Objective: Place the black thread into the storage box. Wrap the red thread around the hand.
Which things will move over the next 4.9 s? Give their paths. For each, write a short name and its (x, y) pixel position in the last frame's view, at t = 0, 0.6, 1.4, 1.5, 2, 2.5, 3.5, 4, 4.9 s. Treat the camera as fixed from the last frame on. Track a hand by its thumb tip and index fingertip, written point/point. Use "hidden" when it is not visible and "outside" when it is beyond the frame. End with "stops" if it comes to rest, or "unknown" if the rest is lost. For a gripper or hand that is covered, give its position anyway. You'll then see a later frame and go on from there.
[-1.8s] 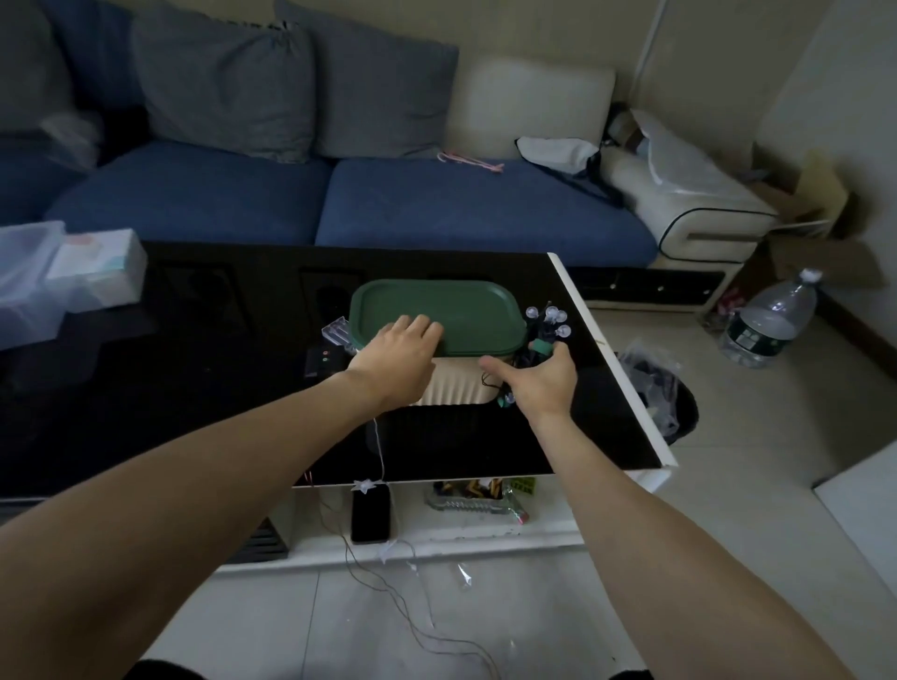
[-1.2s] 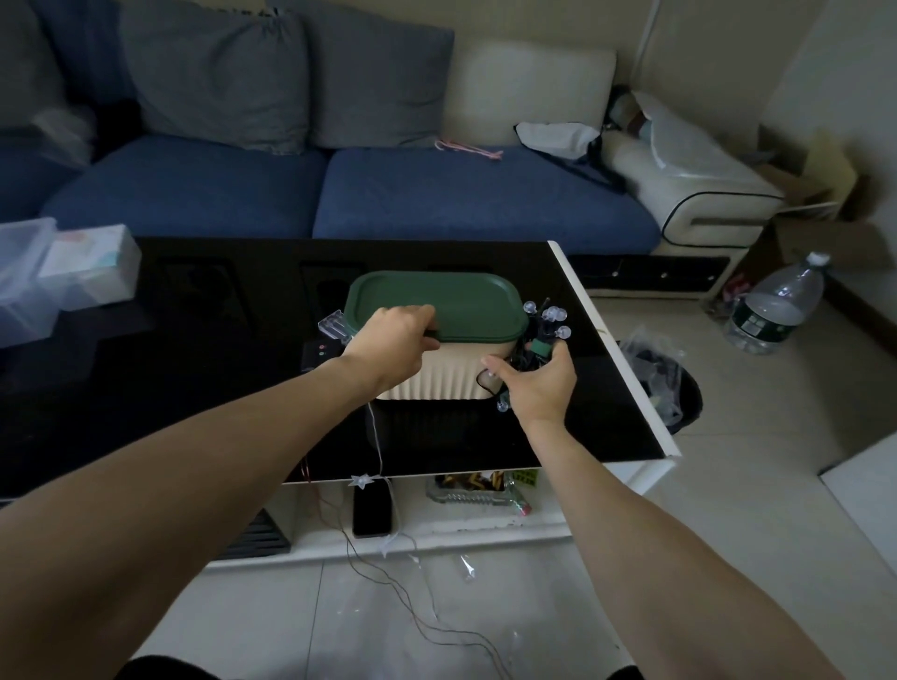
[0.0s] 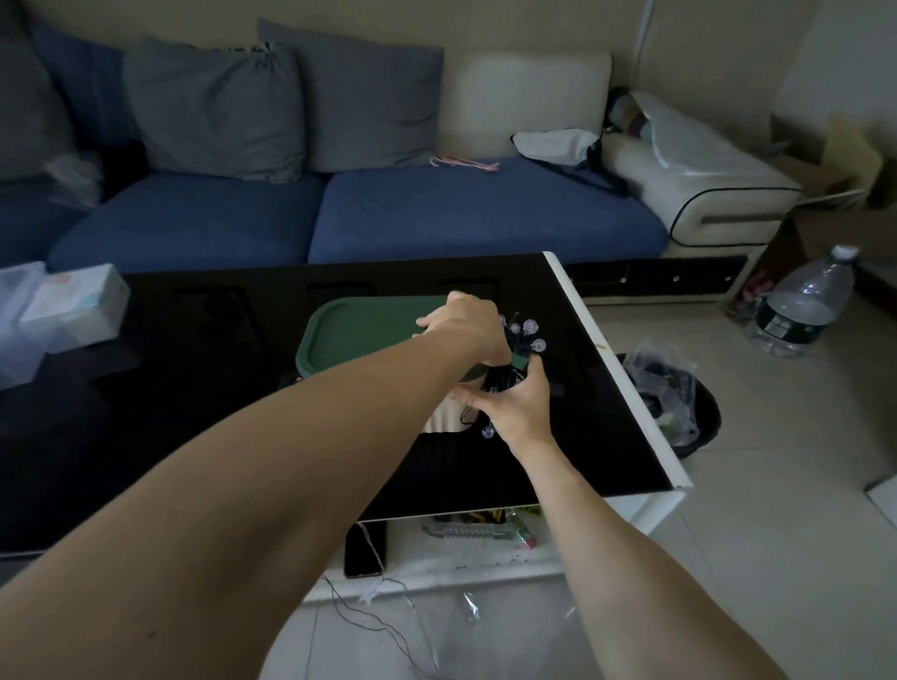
green plastic lid: (385, 331) (381, 319) (346, 180) (300, 236) (165, 356) (185, 401) (180, 410) stops
black string light bundle with clear bulbs: (520, 351) (510, 344) (511, 342) (518, 339) (474, 226) (390, 257) (374, 350) (364, 355) (364, 355)
red string lights with yellow bulbs and black solar box: (370, 547) (370, 547) (370, 547) (370, 547) (370, 547) (370, 547) (370, 547) (154, 473) (131, 573)
beige ribbed storage box: (443, 407) (421, 397) (400, 355) stops
left hand: (496, 354)/(468, 332) (502, 352)/(475, 330) (338, 172)/(316, 174) (253, 168)/(238, 180) (75, 384)/(66, 394) (157, 443)/(110, 462) (327, 393)/(309, 333) (287, 483)/(283, 461) (256, 483)/(251, 481)
right hand: (449, 393)/(499, 348) (434, 381)/(496, 339) (473, 366)/(495, 345) (489, 346)/(502, 338) (453, 230)/(455, 238) (370, 247)/(392, 241) (366, 339)/(388, 342) (331, 404)/(325, 400) (340, 524)/(342, 480)

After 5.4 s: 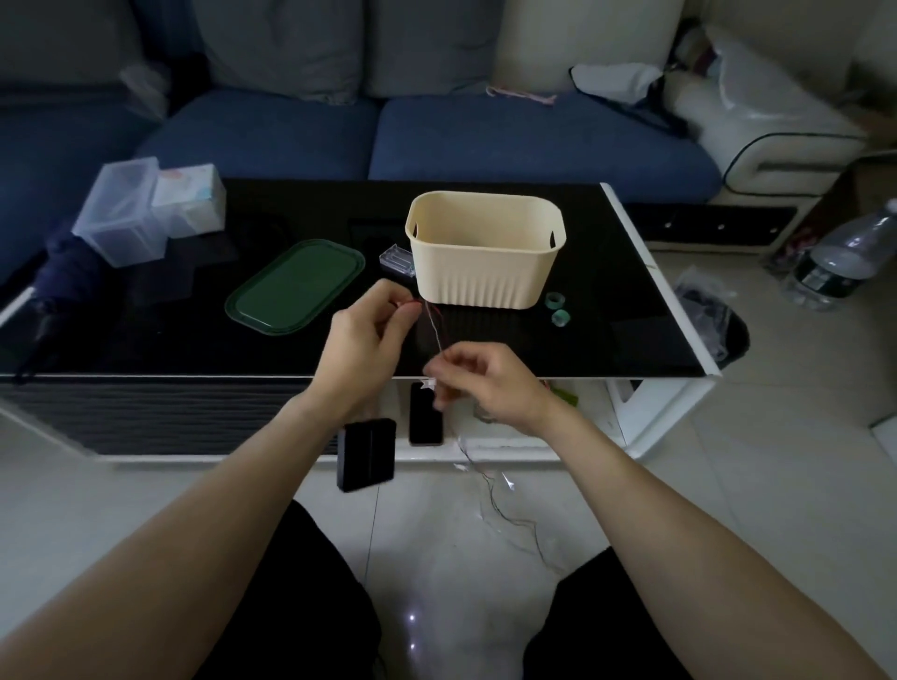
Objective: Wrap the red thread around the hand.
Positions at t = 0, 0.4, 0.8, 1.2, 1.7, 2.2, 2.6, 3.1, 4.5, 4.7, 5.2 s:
red string lights with yellow bulbs and black solar box: (413, 306) (490, 352) (503, 338) (467, 384) (468, 401) (497, 395) (477, 392) (466, 337) (470, 391) (465, 382) (433, 372)
left hand: (414, 306)/(412, 312) (465, 381)/(448, 415) (479, 355)/(479, 379) (465, 330)/(489, 338) (501, 358)/(509, 380) (497, 378)/(510, 411) (477, 376)/(497, 406) (437, 324)/(439, 327) (465, 385)/(487, 407) (460, 371)/(458, 381) (437, 334)/(457, 336)
right hand: (432, 368)/(426, 371) (540, 318)/(528, 339) (564, 328)/(549, 342) (481, 395)/(481, 414) (473, 400)/(481, 420) (500, 389)/(511, 390) (479, 375)/(485, 381) (508, 353)/(509, 383) (473, 379)/(480, 390) (483, 371)/(488, 396) (452, 413)/(455, 432)

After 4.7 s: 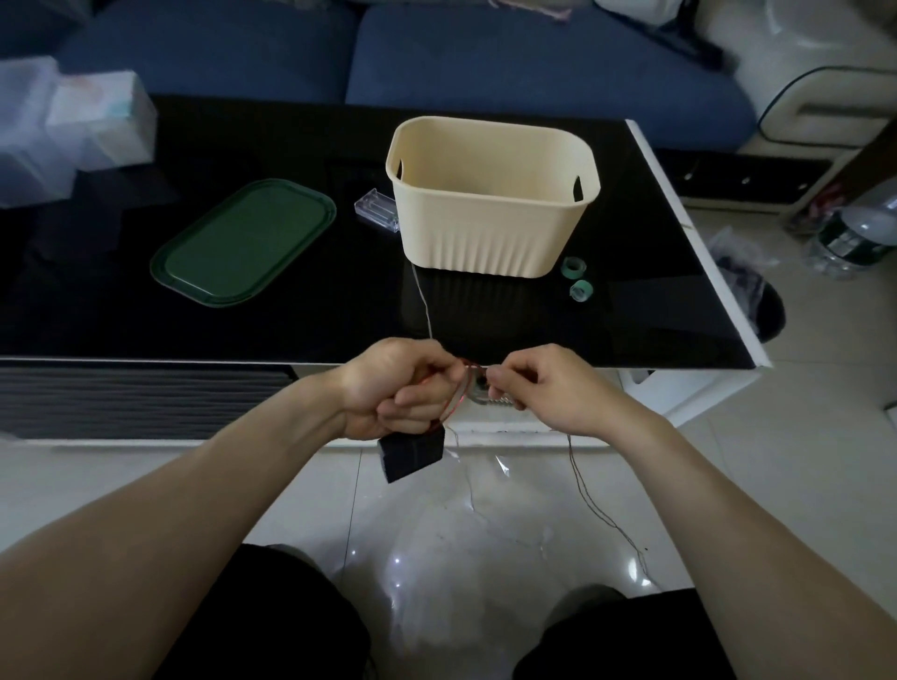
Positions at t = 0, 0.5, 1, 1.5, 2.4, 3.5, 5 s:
red string lights with yellow bulbs and black solar box: (464, 379) (421, 363) (440, 408) (447, 436) (401, 351) (471, 429) (444, 420)
left hand: (458, 369)/(456, 386) (428, 316)/(454, 318) (478, 365)/(512, 413) (480, 400)/(498, 447) (390, 302)/(417, 305) (479, 403)/(495, 445) (489, 364)/(507, 420)
right hand: (487, 366)/(493, 397) (446, 420)/(449, 442) (427, 421)/(452, 432) (467, 409)/(492, 406) (484, 406)/(481, 427) (484, 405)/(476, 390) (442, 428)/(453, 437)

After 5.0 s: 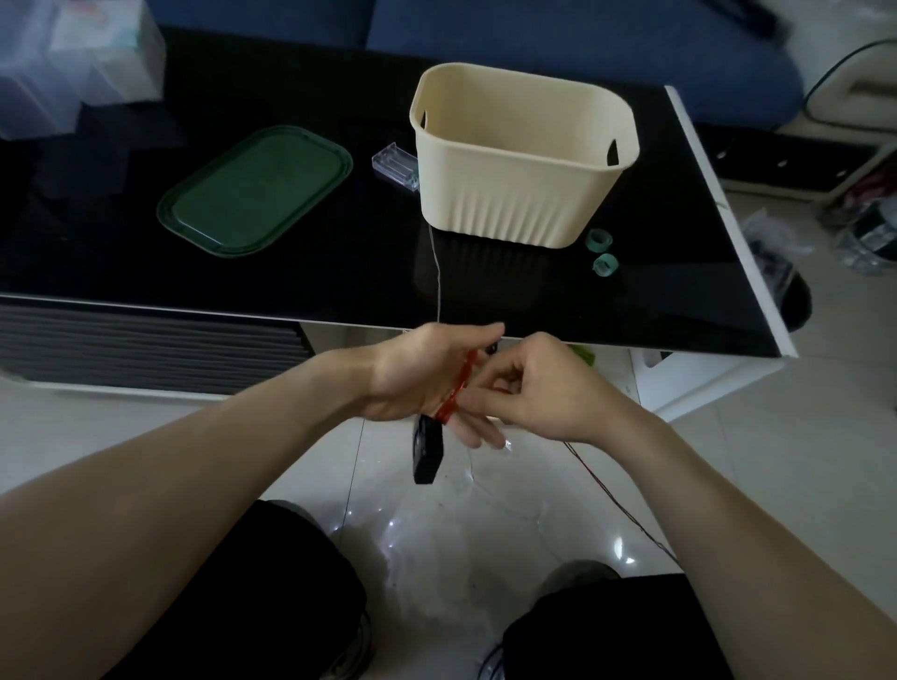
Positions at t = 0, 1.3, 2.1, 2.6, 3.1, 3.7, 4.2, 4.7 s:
red string lights with yellow bulbs and black solar box: (457, 387) (411, 284) (446, 384) (472, 403) (460, 331) (424, 303) (459, 397) (474, 383)
left hand: (509, 332)/(523, 392) (404, 240)/(457, 265) (469, 360)/(488, 398) (487, 377)/(487, 425) (453, 291)/(449, 318) (417, 231)/(446, 263) (504, 322)/(531, 390) (493, 335)/(467, 375)
right hand: (455, 395)/(466, 405) (497, 364)/(497, 396) (459, 387)/(479, 386) (499, 370)/(499, 365) (509, 342)/(515, 369) (466, 419)/(457, 433) (481, 360)/(476, 370) (488, 350)/(492, 375)

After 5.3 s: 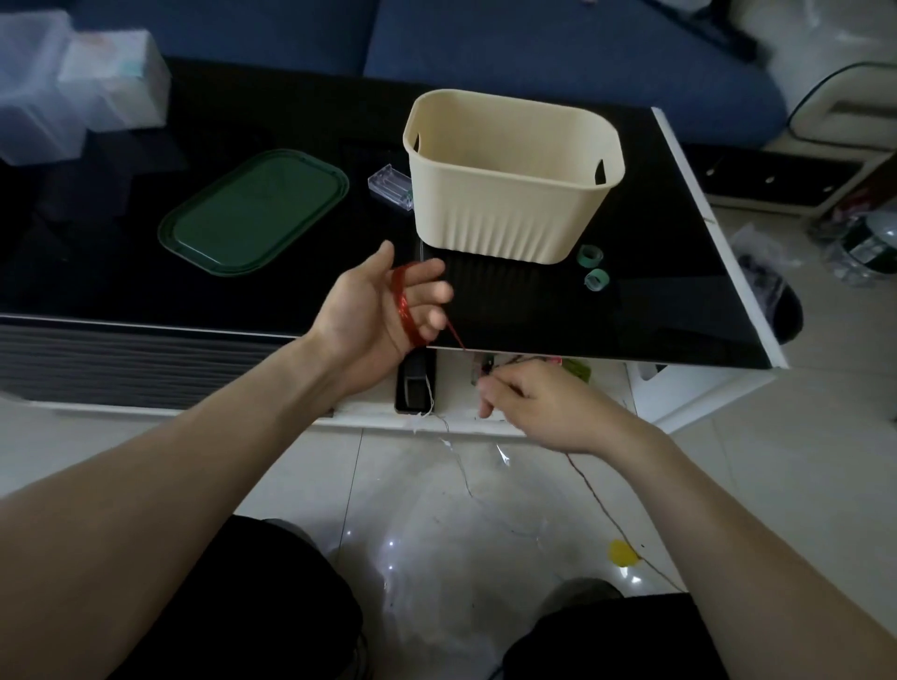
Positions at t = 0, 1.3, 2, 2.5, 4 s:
red string lights with yellow bulbs and black solar box: (405, 306) (459, 391) (418, 323) (442, 362) (433, 350)
left hand: (397, 246)/(443, 272) (473, 363)/(488, 407) (426, 266)/(457, 291) (443, 274)/(486, 345) (459, 319)/(492, 350)
right hand: (480, 377)/(482, 415) (499, 366)/(485, 376) (463, 388)/(463, 408) (446, 402)/(443, 425) (492, 384)/(497, 419)

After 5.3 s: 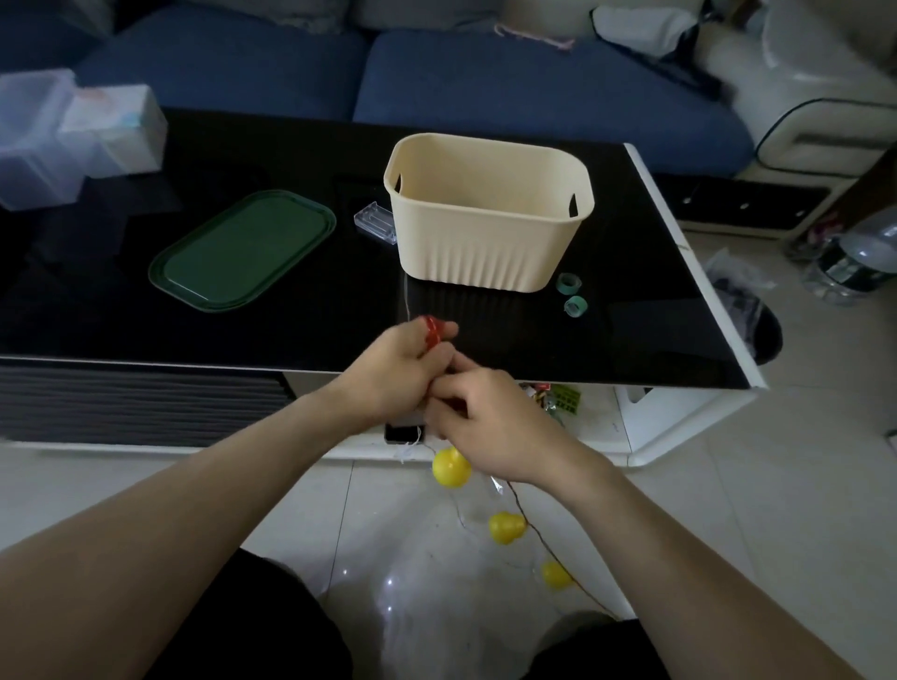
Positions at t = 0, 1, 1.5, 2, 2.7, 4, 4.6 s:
red string lights with yellow bulbs and black solar box: (433, 336) (434, 404) (406, 395) (427, 419) (397, 342) (442, 412) (423, 404)
left hand: (445, 344)/(456, 332) (458, 416)/(443, 440) (441, 402)/(437, 415) (453, 383)/(459, 442) (378, 301)/(367, 316) (471, 365)/(443, 444) (434, 384)/(433, 423)
right hand: (420, 401)/(428, 435) (459, 440)/(472, 431) (454, 405)/(459, 409) (461, 387)/(474, 398) (496, 377)/(511, 416) (444, 425)/(441, 361) (445, 398)/(438, 387)

